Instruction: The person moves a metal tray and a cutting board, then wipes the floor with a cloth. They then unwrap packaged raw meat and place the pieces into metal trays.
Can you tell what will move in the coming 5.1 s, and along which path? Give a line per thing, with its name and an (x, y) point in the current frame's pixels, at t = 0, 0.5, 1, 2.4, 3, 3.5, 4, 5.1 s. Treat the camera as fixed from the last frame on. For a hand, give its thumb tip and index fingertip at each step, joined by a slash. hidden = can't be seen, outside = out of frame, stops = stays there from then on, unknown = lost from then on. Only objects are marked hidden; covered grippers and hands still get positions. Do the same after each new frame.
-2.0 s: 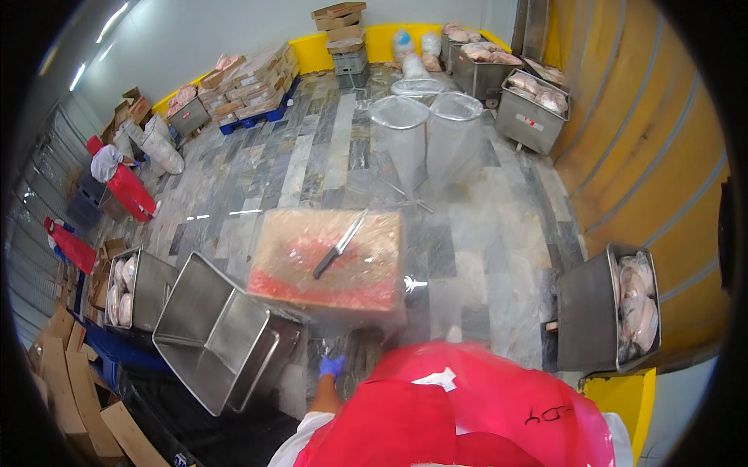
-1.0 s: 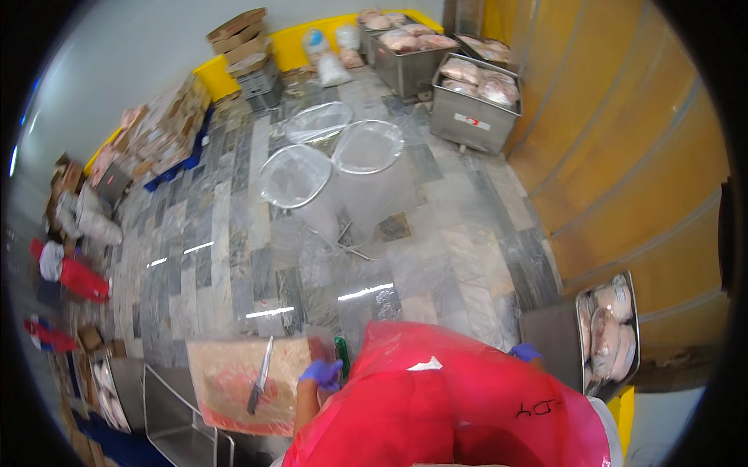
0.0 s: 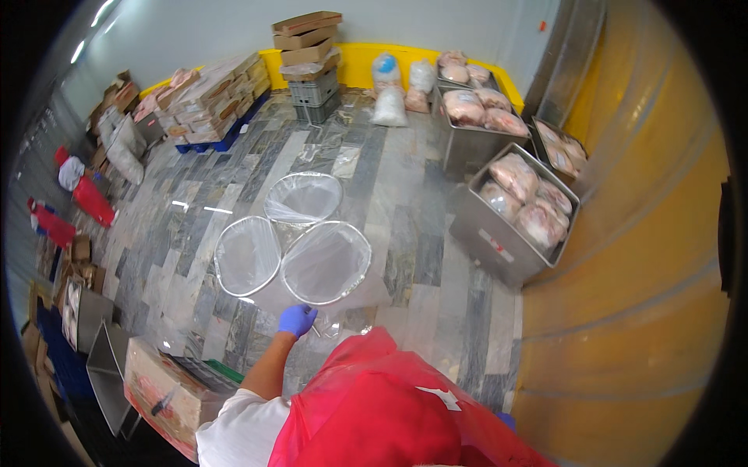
left hand: (316, 312)/(309, 312) (344, 224)/(341, 229) (352, 192)/(345, 197) (337, 116)/(331, 122) (333, 85)/(327, 88) (319, 58)/(314, 60) (309, 65)/(302, 67) (308, 65)/(300, 68)
right hand: (496, 409)/(493, 412) (520, 309)/(520, 313) (503, 228)/(505, 229) (446, 150)/(448, 153) (434, 101)/(435, 103) (433, 93)/(434, 95) (431, 105)/(431, 107) (425, 101)/(425, 103)

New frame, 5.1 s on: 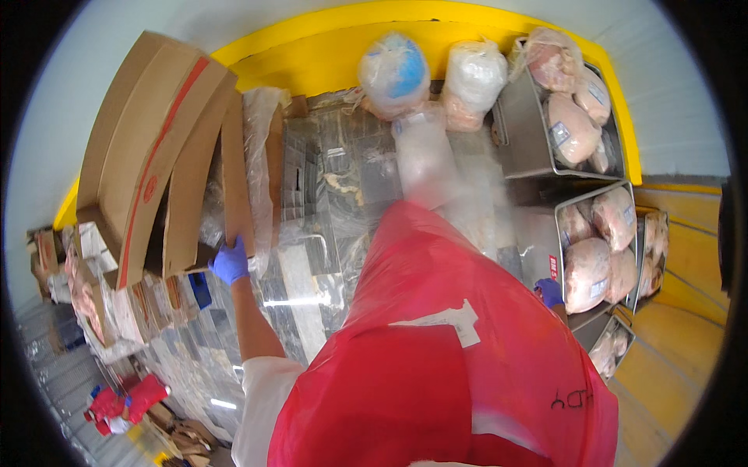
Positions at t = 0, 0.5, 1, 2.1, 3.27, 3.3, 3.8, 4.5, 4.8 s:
white plastic bag of meat: (423, 154) (423, 154) (423, 154) (423, 161) (342, 121) (342, 117) (347, 129) stops
left hand: (239, 237)/(229, 249) (309, 174)/(295, 168) (328, 208)/(314, 202) (425, 134)/(407, 127) (336, 85)/(325, 90) (338, 83)/(326, 87) (335, 80)/(332, 80) (437, 63)/(427, 49) (488, 66)/(481, 41)
right hand: (535, 286)/(535, 289) (543, 290)/(540, 296) (532, 262)/(531, 268) (512, 353)/(511, 358) (522, 300)/(523, 305) (520, 301)/(521, 306) (516, 309)/(515, 318) (543, 217)/(542, 220) (554, 243)/(554, 244)

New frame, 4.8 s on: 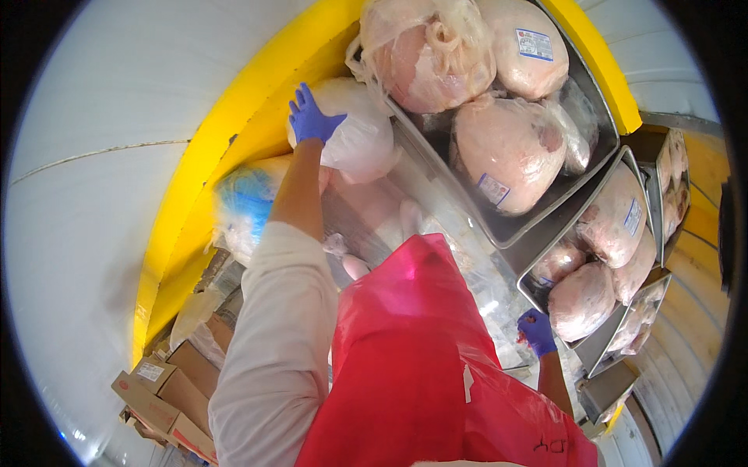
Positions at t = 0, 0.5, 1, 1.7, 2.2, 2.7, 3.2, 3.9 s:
knotted white bag with pink bottom: (351, 131) (362, 176) (349, 218) (305, 254) (306, 251) (306, 251) hidden hidden
clear plastic meat wrapper: (423, 44) (423, 44) (423, 44) (423, 44) (423, 44) (423, 44) (418, 22) (365, 40)
left hand: (340, 115)/(304, 88) (376, 202)/(369, 192) (338, 246)/(336, 240) (261, 276)/(257, 272) (263, 278)/(247, 267) (409, 124)/(389, 69) (438, 22)/(427, 1) outside
right hand: (520, 323)/(521, 322) (525, 338)/(526, 339) (527, 321)/(529, 323) (488, 357)/(489, 360) (490, 328)/(491, 329) (514, 307)/(514, 309) (520, 317)/(518, 320) (534, 110)/(528, 116)

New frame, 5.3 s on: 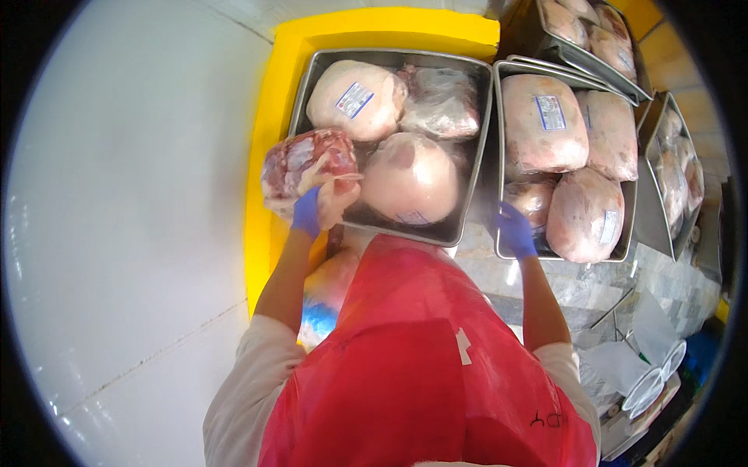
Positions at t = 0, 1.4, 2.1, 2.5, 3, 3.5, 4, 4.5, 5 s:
clear plastic meat wrapper: (327, 193) (343, 224) (384, 189) (358, 223) (342, 240) (248, 225) (307, 223) (290, 198) (281, 188)
left hand: (316, 189)/(326, 189) (344, 221)/(354, 224) (368, 188)/(371, 188) (344, 213)/(355, 210) (324, 231)/(321, 225) (226, 227)/(223, 220) (280, 203)/(292, 205) (270, 176)/(275, 173) (277, 161)/(287, 162)
right hand: (494, 219)/(498, 209) (392, 234)/(396, 232) (389, 232)/(383, 222) (362, 236)/(374, 247) (336, 265)/(350, 268) (384, 233)/(389, 229) (414, 237)/(419, 233) (437, 249)/(444, 247) (422, 211)/(439, 175)

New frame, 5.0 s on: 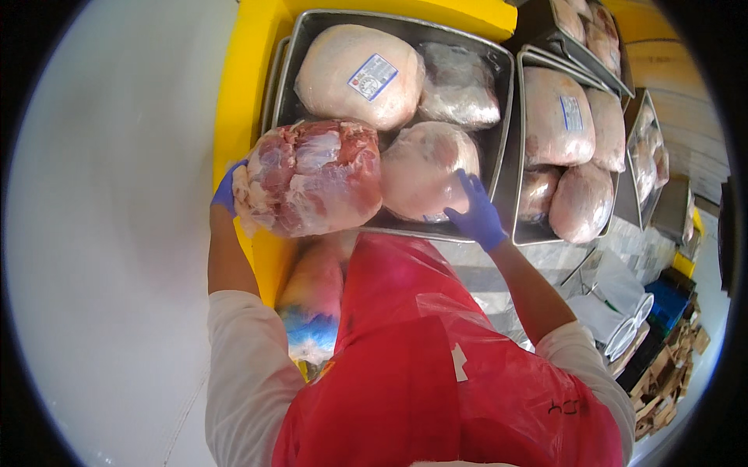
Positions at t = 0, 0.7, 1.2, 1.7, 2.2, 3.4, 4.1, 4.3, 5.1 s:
large red raw meat piece: (313, 177) (312, 182) (315, 169) (312, 176) (306, 183) (295, 177) (299, 167) stops
clear plastic meat wrapper: (248, 196) (271, 229) (262, 227) (337, 232) (344, 237) (328, 244) (315, 225) (325, 225) (321, 226)
left hand: (243, 163)/(253, 163) (247, 198)/(255, 201) (259, 196)/(267, 203) (331, 214)/(328, 212) (349, 234)/(341, 235) (339, 255)/(345, 261) (320, 228)/(310, 221) (334, 231)/(330, 233) (307, 219)/(303, 226)
right hand: (449, 212)/(466, 171) (448, 212)/(464, 169) (455, 208)/(465, 166) (455, 198)/(465, 159) (450, 195)/(459, 165) (304, 183)/(308, 188) (310, 170)/(313, 175) (305, 159)/(301, 166) (324, 185)/(323, 189)

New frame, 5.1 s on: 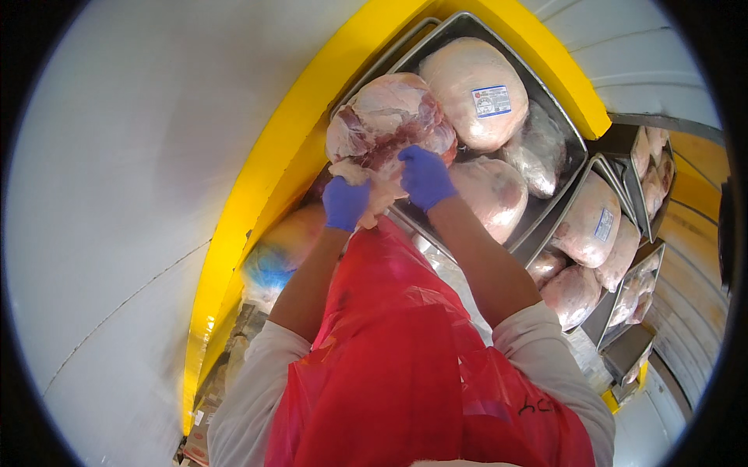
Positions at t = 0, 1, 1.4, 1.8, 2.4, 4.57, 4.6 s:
large red raw meat piece: (392, 128) (393, 126) (390, 126) (401, 121) (403, 134) (416, 154) (416, 154)
clear plastic meat wrapper: (376, 189) (368, 175) (372, 185) (379, 185) (385, 192) (456, 232) (459, 234)
left hand: (367, 175)/(355, 179) (362, 148)/(350, 149) (368, 177)/(362, 172) (369, 145)/(378, 145) (385, 143)/(378, 152) (468, 203)/(467, 211) (470, 204)/(471, 209)
right hand: (404, 156)/(401, 159) (417, 137)/(415, 145) (409, 124)/(406, 130) (386, 142)/(386, 141) (385, 162)/(384, 163) (484, 267)/(501, 239) (485, 277)/(507, 243)

